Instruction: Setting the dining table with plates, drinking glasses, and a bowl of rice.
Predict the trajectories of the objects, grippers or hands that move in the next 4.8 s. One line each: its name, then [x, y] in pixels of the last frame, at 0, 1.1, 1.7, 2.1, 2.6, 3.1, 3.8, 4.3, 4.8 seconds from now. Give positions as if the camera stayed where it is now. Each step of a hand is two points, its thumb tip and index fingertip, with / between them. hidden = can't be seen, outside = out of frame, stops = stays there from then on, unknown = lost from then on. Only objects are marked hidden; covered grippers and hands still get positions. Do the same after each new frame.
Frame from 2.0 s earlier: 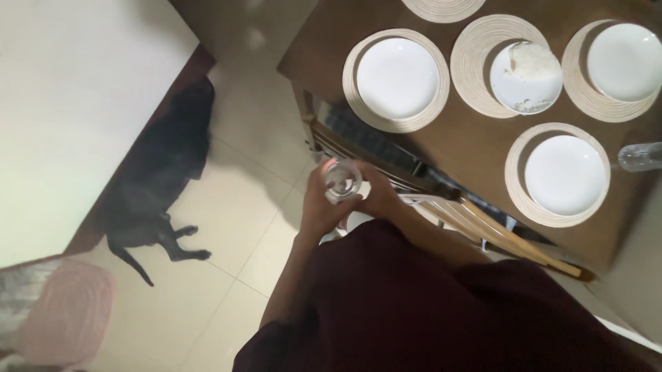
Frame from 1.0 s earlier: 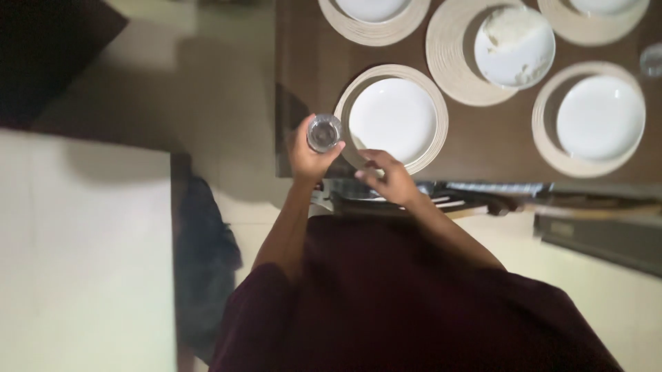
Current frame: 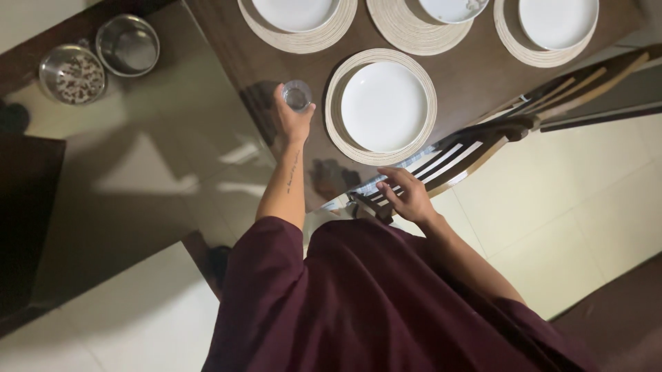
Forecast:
clear drinking glass: [297, 97] [300, 84] stops
left hand: [315, 105]/[282, 84] [550, 157]/[548, 114] outside outside outside outside outside outside outside
right hand: [380, 186]/[380, 171] [614, 192]/[636, 183] outside outside outside outside outside outside outside

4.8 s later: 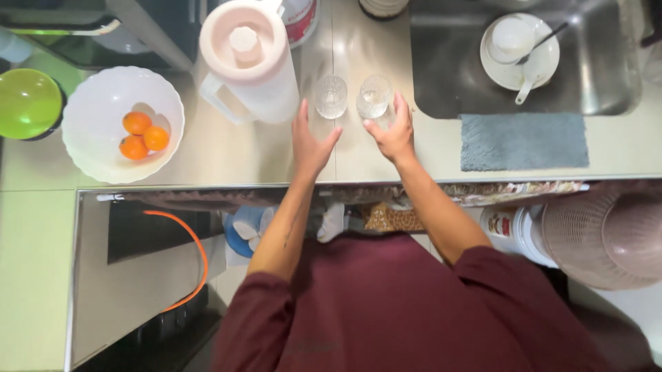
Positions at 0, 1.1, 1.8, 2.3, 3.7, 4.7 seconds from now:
clear drinking glass: [330, 97] [276, 169] outside outside outside outside
clear drinking glass: [374, 98] [324, 143] outside outside outside outside
left hand: [339, 129]/[303, 100] [299, 168]/[257, 157] outside outside outside outside
right hand: [368, 122]/[399, 93] [315, 164]/[317, 124] outside outside outside outside

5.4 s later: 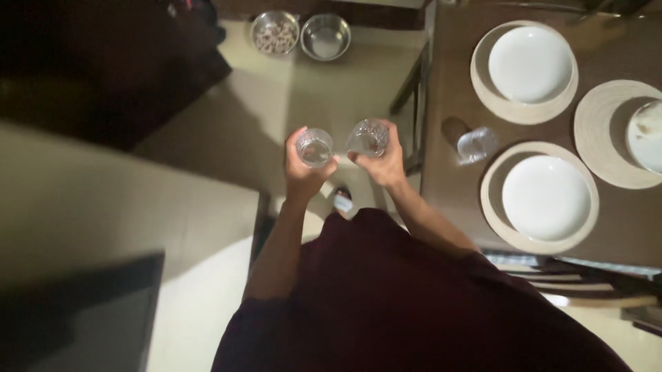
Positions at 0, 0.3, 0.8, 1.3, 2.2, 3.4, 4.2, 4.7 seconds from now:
clear drinking glass: [313, 147] [342, 42] outside outside outside outside outside outside
clear drinking glass: [368, 139] [395, 89] [441, 64] [459, 92] [466, 106] stops
left hand: [334, 157]/[303, 128] [356, 83]/[332, 47] [421, 16]/outside [443, 23]/outside [471, 21]/outside outside outside outside
right hand: [351, 156]/[374, 122] [378, 95]/[405, 70] [427, 39]/[462, 51] [451, 65]/[483, 85] [458, 87]/[500, 107] outside outside outside

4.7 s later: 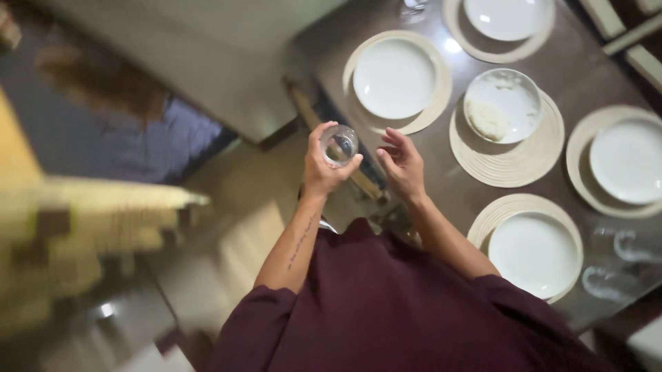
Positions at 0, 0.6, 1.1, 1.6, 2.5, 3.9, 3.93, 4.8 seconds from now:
clear drinking glass: [338, 145] outside outside outside outside hidden hidden hidden
left hand: [359, 155]/[330, 122] [355, 57]/[354, 12] [379, 26]/outside [388, 24]/outside [441, 181]/[432, 184] outside outside outside
right hand: [378, 150]/[388, 128] [364, 50]/[384, 34] [383, 43]/[411, 27] [393, 60]/[421, 52] [460, 263]/[443, 254] outside outside outside

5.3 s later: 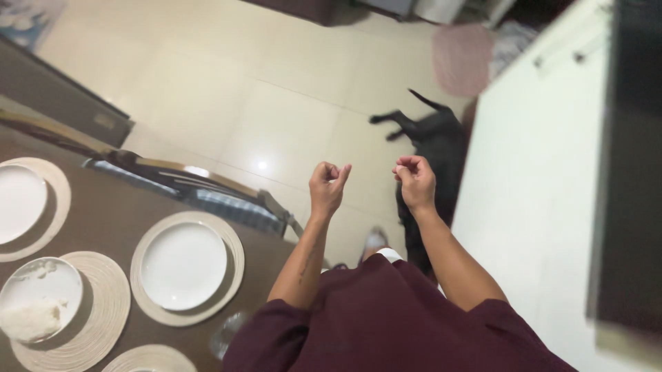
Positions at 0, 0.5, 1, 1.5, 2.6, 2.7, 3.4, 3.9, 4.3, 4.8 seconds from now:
left hand: [347, 166]/[336, 176] [290, 49]/[286, 63] outside outside outside outside outside outside outside outside
right hand: [401, 166]/[401, 159] [329, 32]/[327, 24] outside outside outside outside outside outside outside outside

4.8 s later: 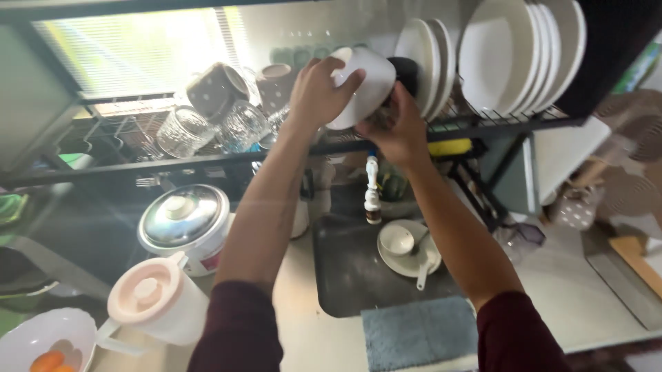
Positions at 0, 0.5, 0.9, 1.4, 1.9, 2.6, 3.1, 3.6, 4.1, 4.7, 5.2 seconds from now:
large plain white bowl: [361, 87] [362, 85] [368, 71] [379, 58] [385, 69] [345, 133] [234, 203] outside outside hidden hidden
left hand: [362, 75]/[340, 64] [362, 41]/[341, 51] [365, 27]/[343, 27] [381, 33]/[352, 8] [395, 91]/[365, 53] [266, 158]/[281, 111] [143, 241]/[158, 196] outside unknown
right hand: [361, 124]/[396, 79] [385, 97]/[384, 74] [388, 90]/[394, 61] [395, 102]/[411, 64] [406, 130]/[431, 93] [414, 149]/[393, 112] [328, 194]/[285, 172] outside outside unknown

